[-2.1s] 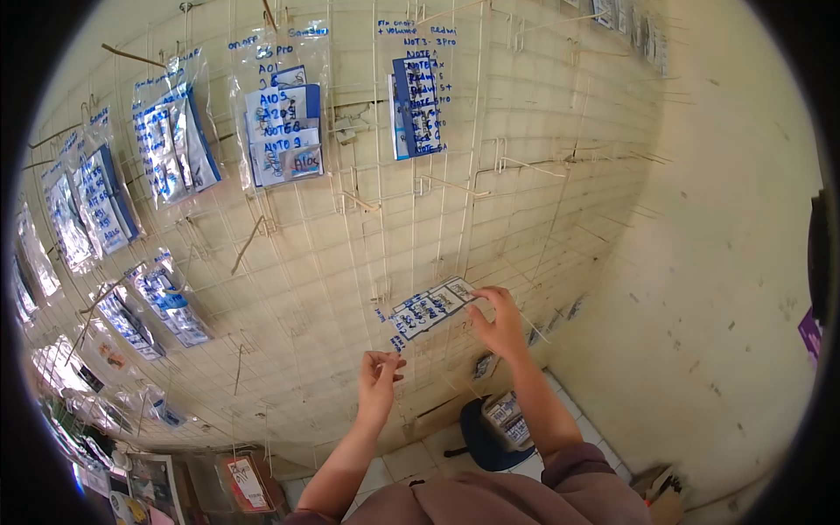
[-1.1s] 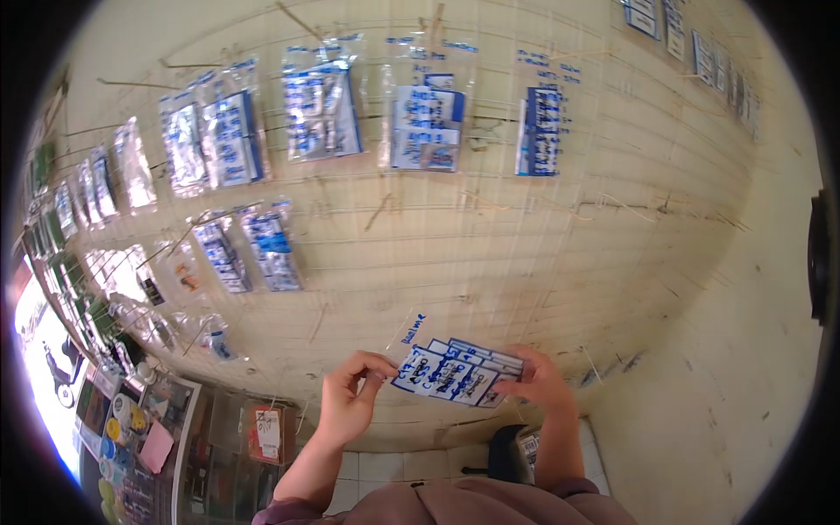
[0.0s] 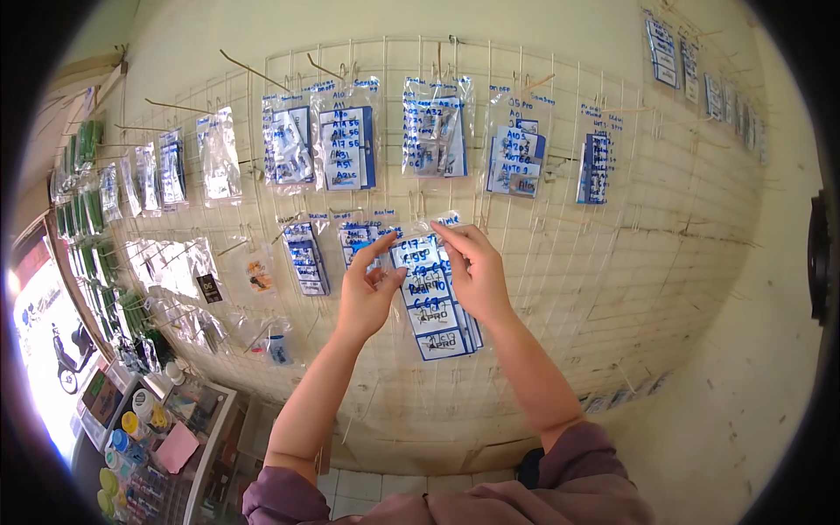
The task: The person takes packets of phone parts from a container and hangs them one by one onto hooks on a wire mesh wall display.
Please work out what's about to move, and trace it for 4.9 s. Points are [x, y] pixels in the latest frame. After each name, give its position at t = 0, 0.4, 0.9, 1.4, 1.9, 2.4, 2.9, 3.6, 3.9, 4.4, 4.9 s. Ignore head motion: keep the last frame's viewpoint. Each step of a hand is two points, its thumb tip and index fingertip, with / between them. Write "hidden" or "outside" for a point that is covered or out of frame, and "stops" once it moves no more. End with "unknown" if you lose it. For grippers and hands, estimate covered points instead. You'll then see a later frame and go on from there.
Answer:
Realme parts packet with white cards: [436, 295] [436, 296] [437, 293] [416, 261] stops
left hand: [400, 273]/[393, 240] [403, 277]/[395, 238] [416, 272]/[411, 241] [406, 256]/[405, 217] [434, 312]/[432, 295] [554, 358]/[555, 348] [607, 428]/[612, 423] [566, 491]/[568, 490] [557, 484]/[560, 483] [567, 483]/[565, 476] [571, 481]/[564, 475]
right hand: [448, 246]/[433, 224] [448, 247]/[432, 227] [445, 258]/[440, 235] [427, 253]/[431, 218] [496, 322]/[497, 294] [605, 412]/[614, 396] [624, 445]/[632, 435] [588, 483]/[592, 479] [569, 494]/[572, 492] [567, 488]/[570, 494] [569, 483]/[570, 490]

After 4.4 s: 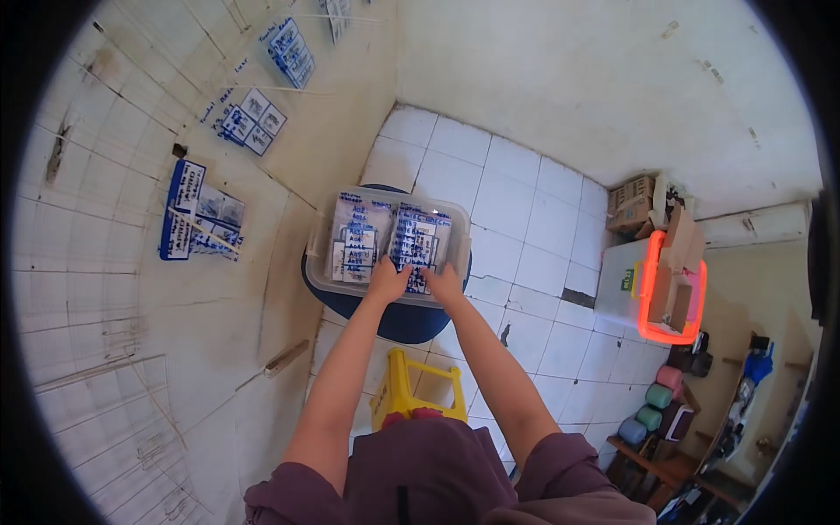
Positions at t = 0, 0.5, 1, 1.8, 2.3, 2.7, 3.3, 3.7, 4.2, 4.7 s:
Redmi Note packet with dense blue writing: [419, 245] [421, 245] [444, 246] hidden hidden hidden hidden hidden hidden hidden
left hand: [410, 269]/[391, 257] [410, 260]/[387, 258] [429, 264]/[401, 255] unknown

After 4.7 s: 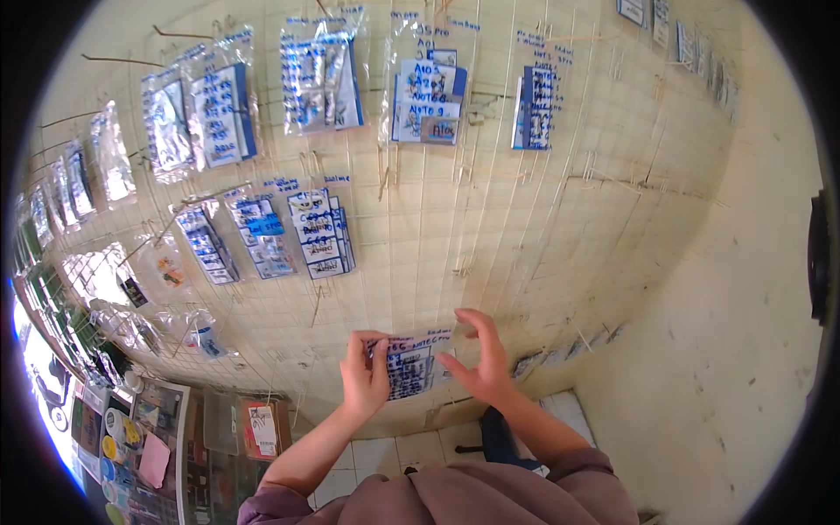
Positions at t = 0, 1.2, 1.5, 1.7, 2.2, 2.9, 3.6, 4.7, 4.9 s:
Redmi Note packet with dense blue writing: [409, 365] [388, 277] [397, 272] [398, 276] [392, 251] [386, 225] stops
Redmi Mi 6X parts packet: hidden [419, 380] [419, 380] [419, 380] [419, 380] [419, 380] [417, 364] [422, 373] [426, 364]
left hand: [380, 342]/[379, 340] [343, 216]/[343, 198] [358, 224]/[351, 201] [362, 222]/[352, 198] [373, 217]/[365, 187] [371, 226]/[371, 195] [388, 376]/[376, 369] [411, 355]/[414, 351] [407, 328]/[411, 323]
right hand: [445, 345]/[465, 310] [412, 232]/[398, 201] [420, 227]/[406, 204] [424, 221]/[411, 199] [411, 219]/[392, 189] [417, 228]/[418, 188] [436, 368]/[446, 343] [430, 358]/[443, 313] [448, 343]/[464, 302]

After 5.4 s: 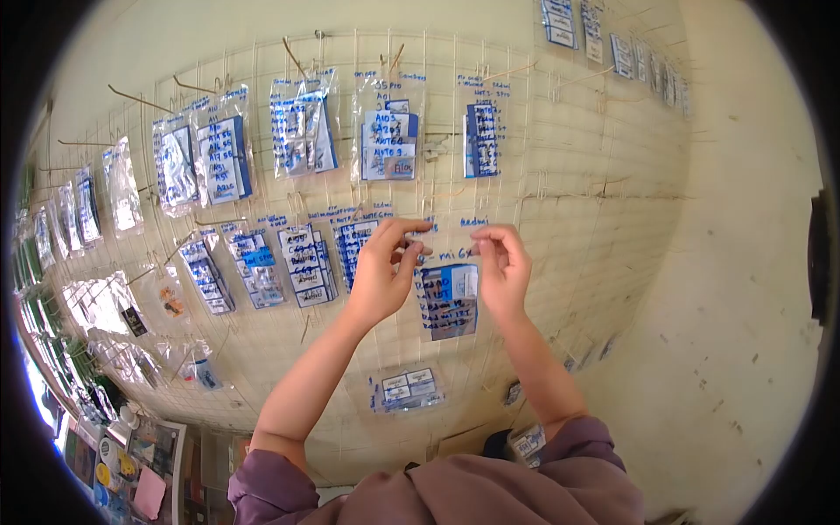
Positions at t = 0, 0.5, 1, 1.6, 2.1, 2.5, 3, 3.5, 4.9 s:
Redmi Mi 6X parts packet: [449, 286] [460, 260] [454, 264] [431, 246] [421, 247] stops
button packet with three white cards: [407, 390] [407, 390] [407, 390] [407, 390] [408, 379] [407, 391] [409, 387] [418, 379] [522, 255]
left hand: [415, 248]/[427, 230] [435, 224]/[447, 190] [443, 233]/[442, 190] [411, 243]/[421, 215] [399, 380]/[394, 367] [382, 402]/[370, 395] [375, 396]/[371, 395] [375, 375]/[374, 374] [515, 232]/[516, 192]
right hand: [479, 240]/[477, 236] [492, 213]/[484, 194] [480, 219]/[478, 196] [438, 230]/[444, 197] [422, 372]/[422, 354] [429, 388]/[434, 374] [439, 378]/[445, 374] [449, 390]/[455, 384] [544, 226]/[549, 196]

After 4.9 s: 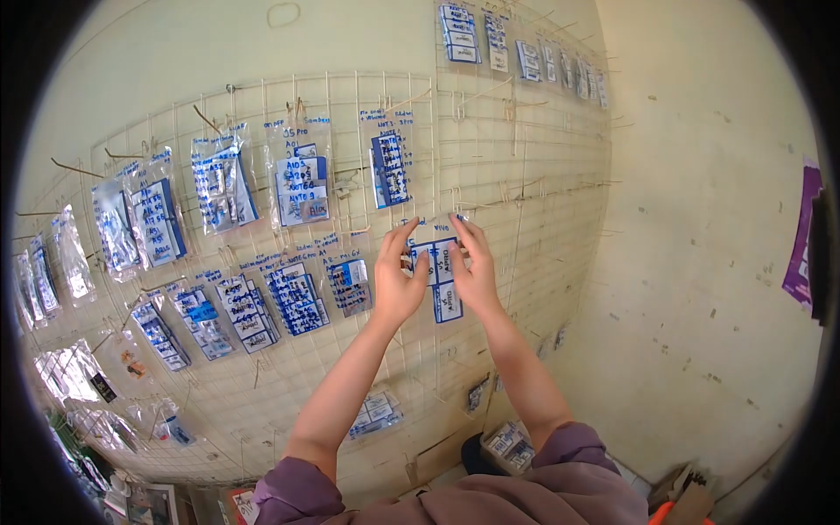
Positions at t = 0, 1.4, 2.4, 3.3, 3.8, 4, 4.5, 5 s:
button packet with three white cards: [440, 273] [402, 265] stops
Vivo packet with four small cards: [375, 415] [375, 415] [367, 413] [350, 432] [292, 459] [258, 464] [206, 443] [208, 438]
left hand: [424, 256]/[418, 219] [385, 281]/[386, 249] [346, 437]/[334, 432] [307, 436]/[305, 436] [257, 446]/[252, 445] [215, 458]/[213, 457] [183, 442]/[171, 423] [185, 437]/[172, 417]
right hand: [452, 244]/[453, 216] [408, 275]/[410, 240] [396, 412]/[400, 402] [379, 450]/[390, 417] [293, 437]/[288, 416] [256, 441]/[248, 432] [206, 428]/[192, 409] [209, 423]/[193, 402]

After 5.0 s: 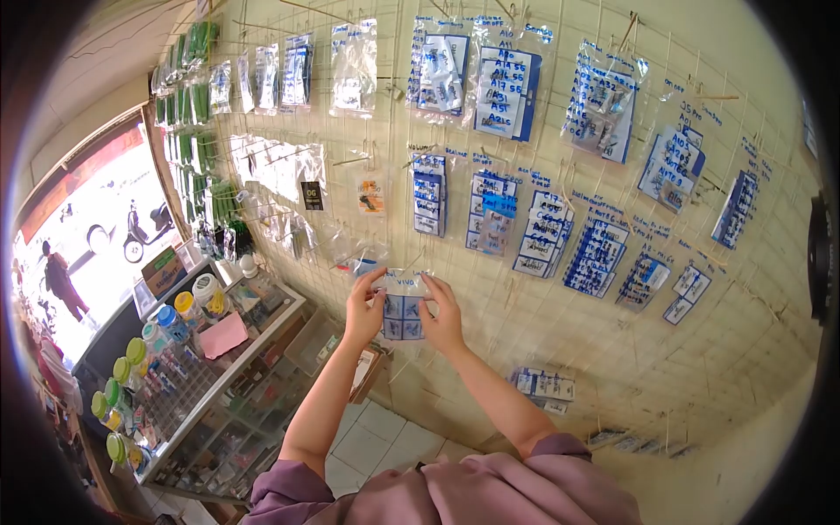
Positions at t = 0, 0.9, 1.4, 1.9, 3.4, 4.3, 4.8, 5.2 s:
Vivo packet with four small cards: [403, 310] [421, 278] stops
parts packet with dark blue cards: [545, 385] [545, 385] [542, 389] [542, 394] [507, 356] [483, 353] [488, 338] [493, 311]
left hand: [382, 295]/[384, 271] [428, 319]/[426, 304] [530, 385]/[535, 375] [554, 392]/[561, 372] [487, 355]/[476, 339] [478, 323]/[476, 321] [487, 303]/[486, 302] [496, 277]/[492, 278]
right hand: [422, 303]/[423, 275] [441, 318]/[453, 290] [551, 396]/[561, 385] [566, 398]/[574, 398] [543, 355]/[545, 351] [507, 328]/[511, 330] [521, 314]/[521, 319] [526, 290]/[529, 299]

